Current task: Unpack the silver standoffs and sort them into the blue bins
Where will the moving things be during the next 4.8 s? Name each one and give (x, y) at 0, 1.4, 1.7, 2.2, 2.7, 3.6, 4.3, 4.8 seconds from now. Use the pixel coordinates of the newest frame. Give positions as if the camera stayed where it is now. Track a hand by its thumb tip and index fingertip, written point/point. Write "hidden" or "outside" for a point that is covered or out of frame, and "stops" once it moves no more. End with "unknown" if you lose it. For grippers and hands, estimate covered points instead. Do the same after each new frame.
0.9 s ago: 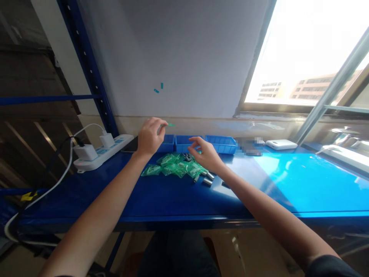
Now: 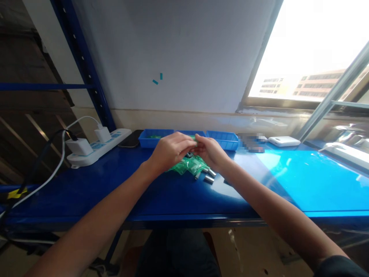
green plastic bag: (194, 140) (186, 137) (192, 138) (159, 117) (159, 135) hidden hidden hidden
green plastic bag: hidden hidden hidden hidden (182, 155) (180, 138) hidden hidden
green plastic bag: hidden hidden hidden hidden hidden (180, 166) (181, 164) (188, 143)
left hand: (192, 147)/(196, 147) (178, 137)/(184, 135) (187, 139)/(188, 142) (161, 122)/(161, 117) (179, 148)/(180, 149) (176, 130)/(177, 134) (166, 142)/(169, 137) (164, 136)/(163, 136)
right hand: (194, 134)/(193, 144) (192, 136)/(187, 147) (197, 138)/(194, 141) (191, 144)/(187, 144) (189, 149)/(187, 150) (187, 150)/(182, 144) (184, 163)/(178, 153) (194, 146)/(190, 145)

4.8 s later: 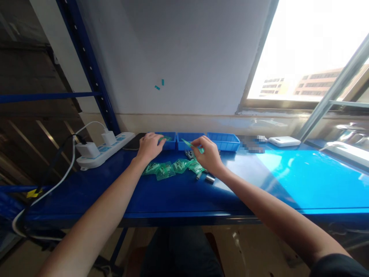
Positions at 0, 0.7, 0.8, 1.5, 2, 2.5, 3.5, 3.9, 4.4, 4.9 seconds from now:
green plastic bag: (189, 145) (196, 136) (192, 137) (165, 136) hidden hidden hidden hidden hidden hidden
green plastic bag: (180, 165) (180, 165) (180, 165) (181, 166) (190, 144) (189, 141) (167, 137) hidden hidden hidden
green plastic bag: (165, 171) (165, 171) (165, 171) (165, 171) (165, 171) (165, 171) (165, 171) (174, 189) (180, 159) (183, 139)
left hand: (166, 138)/(165, 139) (191, 144)/(195, 143) (189, 139)/(192, 143) (176, 144)/(177, 141) (182, 138)/(182, 146) (185, 145)/(187, 143) (162, 137)/(164, 135) (170, 141)/(172, 142) (179, 145)/(180, 150) (184, 140)/(184, 141)
right hand: (195, 147)/(191, 147) (197, 135)/(190, 139) (195, 140)/(189, 138) (183, 163)/(184, 155) (194, 146)/(193, 141) (192, 140)/(188, 146) (191, 151)/(191, 144) (168, 197)/(166, 185) (187, 163)/(175, 154) (188, 147)/(187, 146)

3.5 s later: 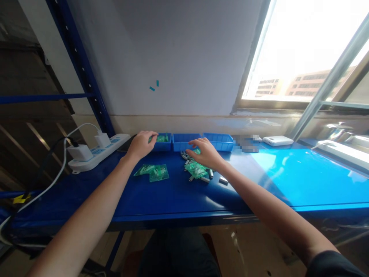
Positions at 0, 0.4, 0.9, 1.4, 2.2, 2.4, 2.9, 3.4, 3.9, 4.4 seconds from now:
green plastic bag: (159, 173) (167, 190) (174, 160) (177, 139) (177, 140) (152, 130) (161, 139) hidden hidden hidden
green plastic bag: (144, 170) (144, 170) (144, 170) (144, 170) (144, 170) (144, 170) (144, 170) (166, 153) (171, 145) (177, 140)
left hand: (157, 138)/(159, 136) (164, 142)/(167, 143) (174, 146)/(175, 151) (178, 141)/(178, 141) (172, 134)/(172, 140) (153, 132)/(154, 129) (154, 140)/(153, 134) (155, 133)/(157, 135) (172, 141)/(173, 147) (173, 142)/(176, 143)
right hand: (186, 152)/(186, 145) (162, 198)/(160, 187) (181, 164)/(169, 155) (182, 148)/(181, 147) (178, 156)/(173, 154) (177, 157)/(174, 153) (149, 182)/(147, 166) (170, 149)/(171, 152) (176, 148)/(175, 149) (183, 141)/(179, 140)

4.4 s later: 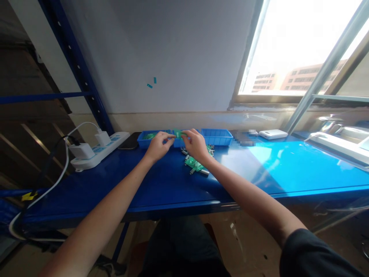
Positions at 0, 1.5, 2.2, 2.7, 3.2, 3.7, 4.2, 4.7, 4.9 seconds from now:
green plastic bag: (178, 135) (156, 136) hidden hidden hidden hidden hidden hidden hidden
green plastic bag: hidden (200, 148) (177, 141) (181, 138) (164, 135) (151, 133) (158, 136) stops
left hand: (173, 138)/(176, 139) (188, 177)/(192, 174) (174, 136)/(175, 135) (179, 133)/(183, 144) unknown
right hand: (182, 136)/(179, 136) (203, 147)/(205, 142) (185, 145)/(182, 143) (189, 140)/(181, 138) (184, 149)/(181, 138) (185, 150)/(184, 142) (188, 147)/(188, 141) (201, 151)/(203, 143) (206, 147)/(204, 144)

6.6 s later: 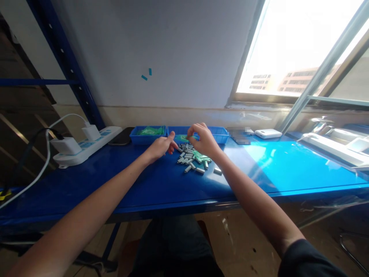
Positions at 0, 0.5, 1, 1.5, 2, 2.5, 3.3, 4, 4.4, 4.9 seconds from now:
green plastic bag: (186, 138) (151, 130) (147, 130) hidden hidden hidden hidden hidden hidden hidden
green plastic bag: (201, 157) (201, 157) (201, 157) (190, 149) (151, 114) (147, 130) hidden hidden hidden hidden
left hand: (177, 135)/(178, 148) (150, 129)/(149, 126) (174, 137)/(174, 134) (183, 143)/(182, 148) (154, 117)/(150, 107) (179, 143)/(181, 140) (146, 129)/(142, 128) (190, 146)/(188, 145) (191, 144)/(189, 142) (182, 143)/(182, 139)
right hand: (190, 139)/(186, 140) (190, 140)/(191, 135) (199, 144)/(191, 142) (191, 143)/(189, 143) (183, 140)/(181, 140) (202, 154)/(203, 143) (191, 150)/(195, 145) (193, 147)/(196, 147) (188, 149)/(189, 143) (193, 133)/(194, 125)

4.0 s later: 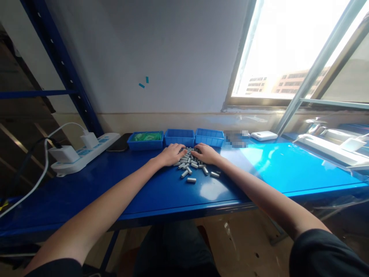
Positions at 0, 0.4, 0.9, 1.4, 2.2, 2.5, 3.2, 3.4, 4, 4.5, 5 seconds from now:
silver standoff: hidden hidden hidden hidden (174, 142) (185, 128) hidden hidden hidden hidden hidden
silver standoff: hidden hidden hidden hidden hidden hidden (178, 137) (189, 122) hidden hidden hidden
silver standoff: hidden hidden hidden hidden hidden hidden hidden hidden (171, 140) (181, 133) (189, 127)
left hand: (187, 151)/(185, 149) (188, 148)/(187, 146) (179, 148)/(179, 144) (170, 156)/(176, 152) (176, 140)/(174, 135) (179, 151)/(175, 150) (169, 154)/(173, 154) (170, 162)/(171, 159) (174, 148)/(170, 140) (172, 153)/(170, 153) (176, 159)/(176, 156)
right hand: (191, 152)/(193, 151) (186, 153)/(186, 148) (190, 137)/(191, 129) (188, 142)/(190, 134) (174, 143)/(173, 142) (184, 131)/(185, 125) (179, 139)/(178, 137) (185, 125)/(186, 121) (175, 139)/(171, 140) (176, 150)/(174, 145) (186, 128)/(184, 125)

